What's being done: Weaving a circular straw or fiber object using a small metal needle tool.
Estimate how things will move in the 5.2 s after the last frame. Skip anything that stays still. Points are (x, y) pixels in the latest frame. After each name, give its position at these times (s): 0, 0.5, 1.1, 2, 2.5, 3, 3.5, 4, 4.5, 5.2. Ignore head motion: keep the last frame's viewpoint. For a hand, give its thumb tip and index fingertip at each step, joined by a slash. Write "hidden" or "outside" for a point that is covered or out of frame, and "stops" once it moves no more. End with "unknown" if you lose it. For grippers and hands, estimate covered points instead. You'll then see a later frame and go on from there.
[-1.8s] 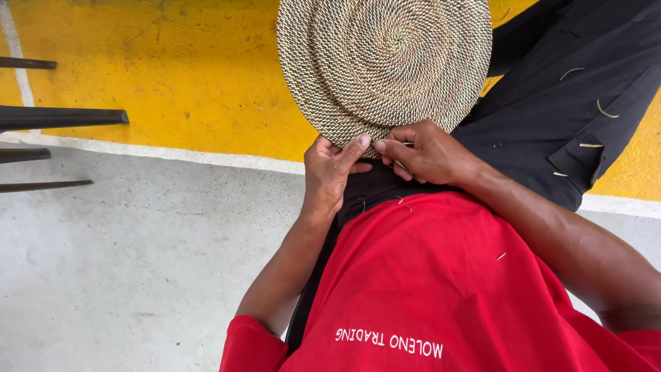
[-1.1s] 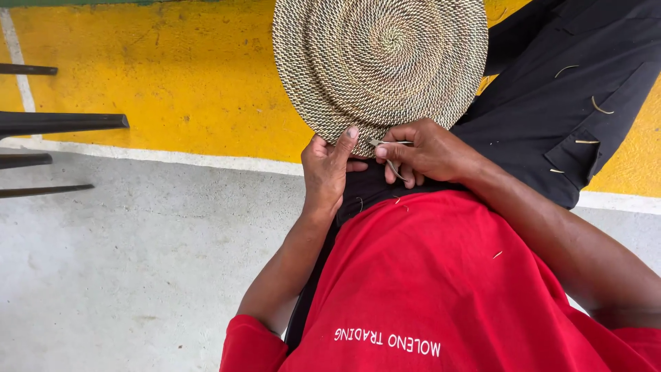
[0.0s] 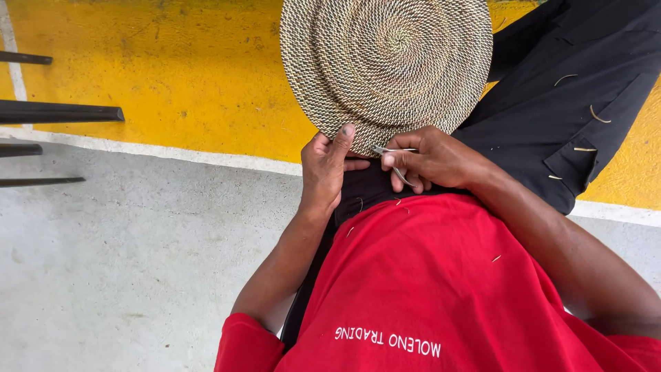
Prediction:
left hand: (348, 128)/(353, 132) (348, 127)/(356, 133) (359, 142)/(356, 133) (351, 136)/(357, 136) (358, 137)/(357, 134) (351, 123)/(359, 128) (363, 144)/(371, 142) (365, 141)/(373, 146) (370, 136)/(373, 136) (365, 140)/(373, 144)
right hand: (383, 156)/(389, 173) (372, 154)/(386, 174) (373, 149)/(385, 171) (371, 149)/(377, 166) (371, 143)/(381, 166) (384, 154)/(386, 169) (386, 150)/(391, 165) (382, 143)/(388, 163) (381, 140)/(390, 163) (382, 143)/(384, 160)

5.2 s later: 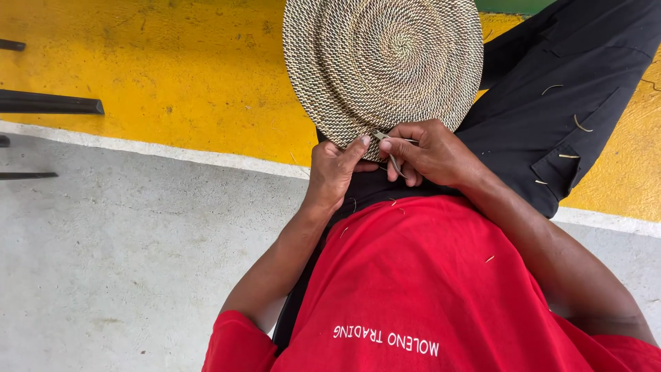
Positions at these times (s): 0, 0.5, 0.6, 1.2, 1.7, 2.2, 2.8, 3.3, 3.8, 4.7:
left hand: (365, 138)/(373, 143) (365, 137)/(372, 140) (365, 137)/(372, 141) (364, 134)/(370, 137) (361, 134)/(368, 133) (364, 135)/(372, 142) (362, 130)/(372, 141) (355, 126)/(368, 131) (356, 128)/(367, 130) (364, 131)/(368, 126)

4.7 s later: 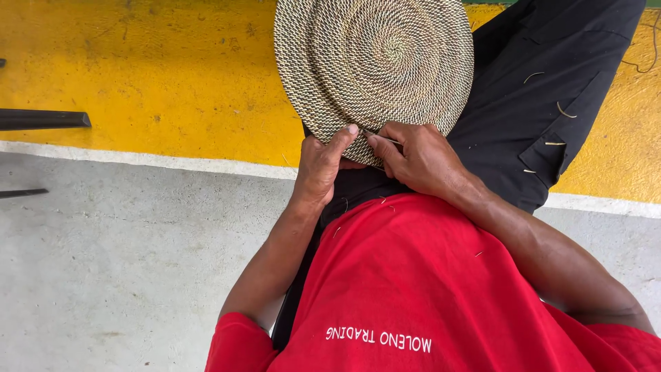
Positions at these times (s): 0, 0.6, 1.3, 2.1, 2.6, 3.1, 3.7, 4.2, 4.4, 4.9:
small metal nippers: (380, 139) (387, 142) (381, 142) (379, 144) (376, 138) (378, 139) (374, 139) (375, 155) stops
left hand: (352, 129)/(356, 125) (358, 130)/(360, 126) (357, 139)/(353, 128) (355, 140)/(353, 128) (353, 139)/(351, 129) (354, 138)/(353, 131) (354, 139)/(352, 131) (332, 130)/(357, 149) (336, 130)/(355, 150) (339, 131)/(358, 148)
right hand: (371, 139)/(383, 157) (383, 138)/(382, 155) (378, 135)/(377, 156) (370, 131)/(377, 158) (367, 131)/(373, 153) (370, 127)/(375, 152) (368, 125)/(374, 153) (368, 154)/(377, 172) stops

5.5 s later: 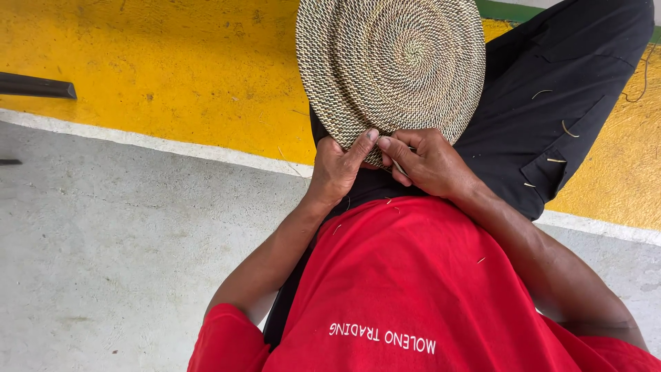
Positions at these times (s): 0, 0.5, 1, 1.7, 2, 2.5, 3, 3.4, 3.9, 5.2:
small metal nippers: (395, 157) (387, 148) (386, 148) (390, 145) (387, 144) (387, 146) (386, 146) (386, 141) (386, 142) (492, 125)
left hand: (372, 134)/(374, 150) (357, 132)/(373, 144) (357, 127)/(371, 138) (361, 133)/(372, 140) (361, 133)/(368, 131) (361, 133)/(366, 133) (362, 128)/(366, 137) (362, 133)/(368, 133) (361, 134)/(367, 142) (323, 98)/(359, 84)
right hand: (383, 142)/(387, 165) (382, 141)/(380, 160) (380, 141)/(379, 163) (387, 142)/(386, 162) (382, 140)/(379, 154) (379, 138)/(380, 157) (380, 139)/(383, 159) (378, 141)/(380, 154) (377, 140)/(381, 156) (477, 124)/(468, 120)

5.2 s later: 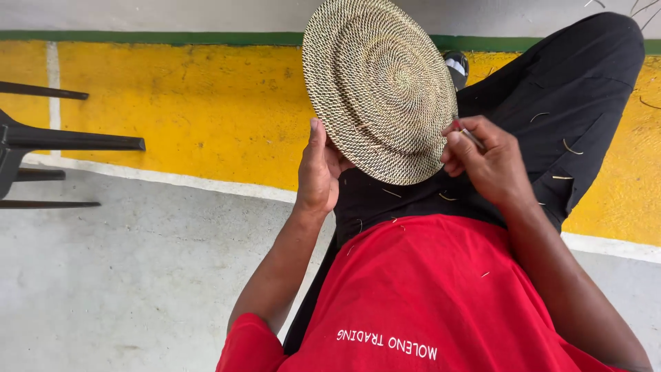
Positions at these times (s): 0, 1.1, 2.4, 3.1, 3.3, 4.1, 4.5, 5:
round woven straw plate: (385, 88) (399, 110) (360, 77) (354, 91) (353, 90) (362, 94) (370, 94) (387, 92)
small metal nippers: (469, 135) (527, 91) (500, 101) (463, 154) (462, 152) (510, 112) (501, 94) (515, 96)
left hand: (311, 124)/(344, 110) (380, 194)/(399, 171) (277, 107)/(281, 93) (287, 113)/(278, 95) (285, 115)/(276, 98) (287, 119)/(282, 99) (286, 120)/(283, 102) (283, 107)/(294, 100)
right hand: (454, 135)/(448, 133) (531, 91)/(511, 101) (475, 114)/(482, 106) (462, 151)/(449, 166) (461, 145)/(448, 162) (493, 115)/(489, 116) (480, 98)/(482, 107) (496, 95)/(492, 103)

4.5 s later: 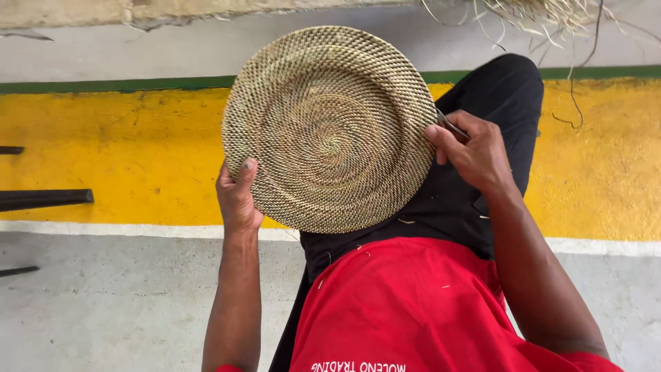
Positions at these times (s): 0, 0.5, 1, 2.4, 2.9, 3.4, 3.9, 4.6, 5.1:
round woven straw plate: (329, 134) (346, 130) (347, 122) (344, 133) (348, 132) (344, 138) (346, 135) (338, 130) (361, 97)
small metal nippers: (449, 125) (462, 125) (455, 132) (447, 139) (448, 137) (445, 142) (446, 142) (453, 137) (365, 201)
left hand: (251, 165)/(248, 147) (248, 153)/(259, 144) (260, 156)/(265, 126) (279, 146)/(271, 133) (319, 198)/(307, 169) (344, 243)/(347, 211) (347, 246)/(343, 207) (302, 183)/(306, 180) (312, 180)/(315, 172)
right hand: (431, 130)/(435, 137) (445, 125)/(444, 132) (442, 129)/(443, 142) (428, 142)/(435, 152) (430, 140)/(437, 150) (427, 144)/(439, 157) (428, 144)/(437, 156) (451, 147)/(450, 158) (360, 202)/(359, 214)

